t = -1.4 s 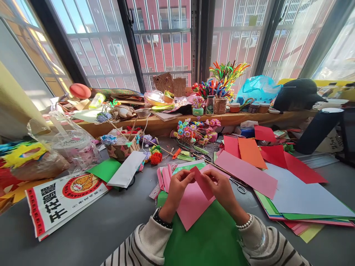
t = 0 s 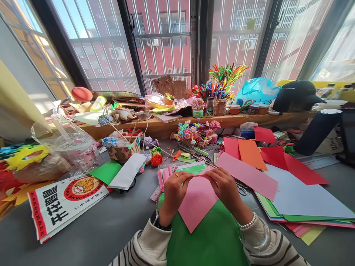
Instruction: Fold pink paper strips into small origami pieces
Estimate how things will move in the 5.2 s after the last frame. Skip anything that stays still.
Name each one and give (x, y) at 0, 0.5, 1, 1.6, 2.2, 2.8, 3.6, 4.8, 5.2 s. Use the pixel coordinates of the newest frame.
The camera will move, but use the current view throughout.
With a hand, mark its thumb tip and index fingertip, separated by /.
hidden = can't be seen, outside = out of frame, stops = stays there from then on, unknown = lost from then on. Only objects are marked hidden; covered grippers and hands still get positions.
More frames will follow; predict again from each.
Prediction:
small pink paper strip: (199, 175) (194, 169) (200, 179) (210, 170) (203, 176) (201, 181) (200, 183) (203, 194) (203, 195)
left hand: (190, 177)/(196, 176) (186, 173)/(189, 171) (196, 179)/(200, 177) (186, 174)/(189, 174) (194, 180)/(197, 180) (198, 180)/(200, 183) (206, 189)/(202, 171) (201, 181)/(202, 178) (198, 177)/(197, 187)
right hand: (208, 176)/(203, 176) (221, 166)/(218, 166) (206, 176)/(203, 177) (218, 168)/(216, 170) (210, 173)/(207, 175) (211, 171)/(208, 176) (207, 174)/(207, 183) (207, 176)/(204, 175) (206, 183)/(199, 179)

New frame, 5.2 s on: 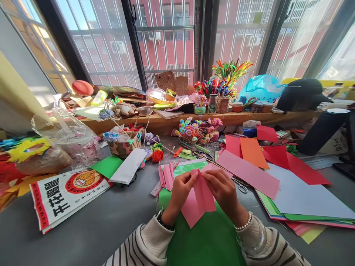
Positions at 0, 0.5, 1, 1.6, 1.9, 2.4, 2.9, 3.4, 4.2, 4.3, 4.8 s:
small pink paper strip: (204, 192) (203, 194) (202, 193) (201, 198) (201, 198) (202, 200) (204, 199) (202, 196) (198, 175) (197, 171) (194, 168)
left hand: (199, 174)/(197, 184) (198, 175)/(200, 180) (198, 174)/(199, 180) (202, 180)/(196, 189) (202, 180)/(199, 188) (205, 185)/(206, 187) (205, 184)/(200, 190) (205, 183)/(202, 187) (198, 174)/(195, 169) (198, 173)/(191, 168) (200, 177)/(200, 179)
right hand: (207, 180)/(200, 176) (206, 181)/(198, 175) (204, 178)/(201, 176) (204, 180)/(206, 187) (204, 181)/(206, 186) (205, 179)/(205, 183) (204, 175)/(207, 186) (205, 173)/(215, 187) (210, 170)/(212, 173) (209, 170)/(212, 174) (205, 173)/(205, 179)

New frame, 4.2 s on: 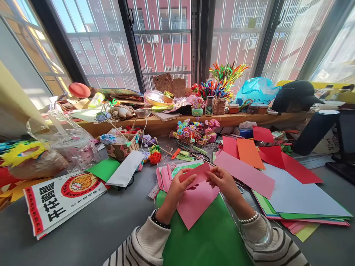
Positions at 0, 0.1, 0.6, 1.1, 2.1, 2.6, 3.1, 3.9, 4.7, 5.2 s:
small pink paper strip: (195, 176) (194, 172) (192, 170) (190, 168) (199, 165) (200, 165) (199, 164) (200, 164) (198, 164) (195, 163)
left hand: (195, 175)/(192, 170) (195, 175)/(189, 170) (197, 178)/(197, 180) (194, 175)/(195, 178) (198, 180)/(190, 168) (199, 180)/(191, 169) stops
right hand: (207, 171)/(209, 174) (206, 171)/(209, 175) (202, 174)/(203, 180) (200, 176)/(198, 180) (202, 178)/(201, 180) (202, 178)/(201, 179) (202, 176)/(201, 178) (202, 174)/(204, 178) (203, 175)/(205, 172) (201, 175)/(199, 180)

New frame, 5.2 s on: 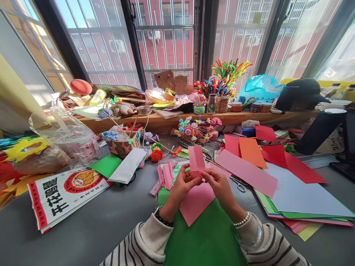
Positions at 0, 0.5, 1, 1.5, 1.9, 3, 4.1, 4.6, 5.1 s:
small pink paper strip: (197, 161) (195, 162) (193, 163) (192, 164) (192, 163) (194, 166) (197, 180) (201, 185) (200, 187)
left hand: (201, 177)/(195, 166) (194, 170)/(196, 172) (196, 171)/(199, 175) (196, 173)/(200, 176) (197, 173)/(200, 176) (201, 177)/(202, 180) (198, 175)/(199, 174) (198, 174)/(195, 184) (197, 174)/(197, 183)

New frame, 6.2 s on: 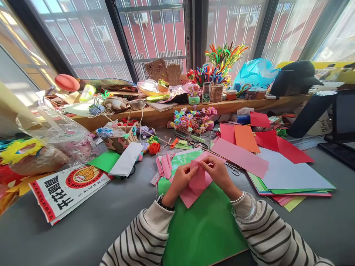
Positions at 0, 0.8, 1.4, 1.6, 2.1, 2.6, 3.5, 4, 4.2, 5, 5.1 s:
small pink paper strip: (197, 177) (197, 177) (196, 177) (197, 178) (193, 156) (192, 156) (196, 155) stops
left hand: (199, 167)/(200, 172) (201, 170)/(199, 176) (200, 169)/(198, 176) (201, 170)/(200, 176) (195, 164)/(189, 161) (193, 163)/(189, 158) (194, 164)/(187, 154) (199, 169)/(190, 156) (198, 167)/(189, 155) (196, 165)/(189, 156) (196, 164)/(189, 156)
right hand: (200, 161)/(199, 165) (202, 160)/(204, 169) (199, 162)/(204, 170) (199, 163)/(201, 168) (199, 162)/(201, 165) (195, 166)/(193, 170) (199, 167)/(196, 166) (199, 165)/(198, 168) (199, 164)/(198, 159) (198, 163)/(196, 166) (199, 163)/(196, 166)

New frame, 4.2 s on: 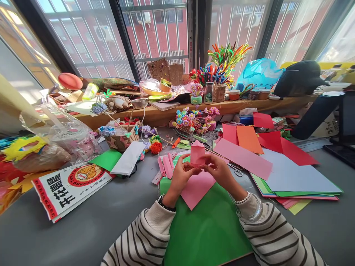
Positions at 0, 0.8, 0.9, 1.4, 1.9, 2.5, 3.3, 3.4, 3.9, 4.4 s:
right hand: (202, 165)/(201, 159) (201, 164)/(198, 166) (201, 164)/(198, 166) (200, 165)/(197, 168) (200, 164)/(197, 168) (200, 164)/(197, 168) (199, 164)/(199, 167) (200, 164)/(199, 168) (202, 161)/(202, 167) (201, 162)/(202, 169)

